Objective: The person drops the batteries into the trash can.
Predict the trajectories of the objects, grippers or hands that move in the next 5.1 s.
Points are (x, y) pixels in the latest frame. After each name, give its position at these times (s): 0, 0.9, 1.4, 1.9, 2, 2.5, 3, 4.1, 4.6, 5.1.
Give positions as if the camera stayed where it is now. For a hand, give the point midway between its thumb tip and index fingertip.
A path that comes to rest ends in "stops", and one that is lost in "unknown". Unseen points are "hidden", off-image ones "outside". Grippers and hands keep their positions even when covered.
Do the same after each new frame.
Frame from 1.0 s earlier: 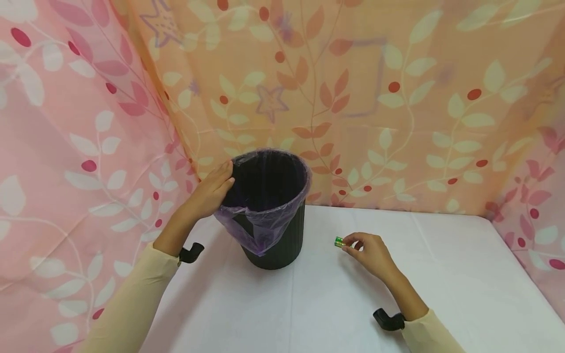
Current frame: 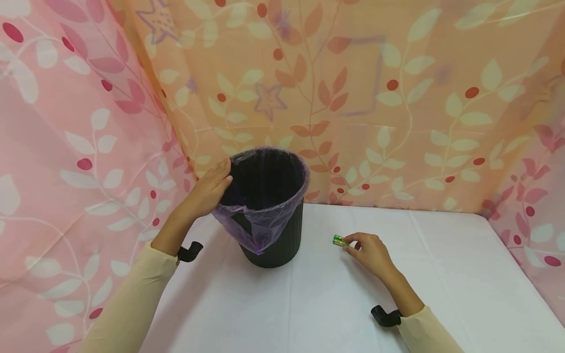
green and gold battery: (339, 243) (339, 242) (340, 245) (335, 250) (334, 250) (335, 256) (335, 258) (337, 256) (336, 253) (335, 243)
right hand: (344, 247) (345, 248) (344, 250) (341, 253) (341, 254) (341, 261) (341, 263) (342, 256) (340, 253) (336, 242)

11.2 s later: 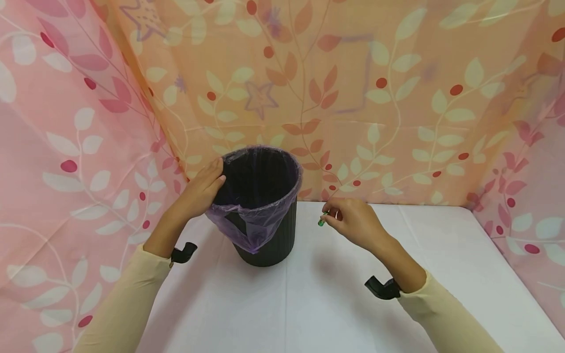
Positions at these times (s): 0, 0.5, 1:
green and gold battery: (322, 220) (312, 211) (292, 193)
right hand: (323, 219) (310, 208) (290, 187)

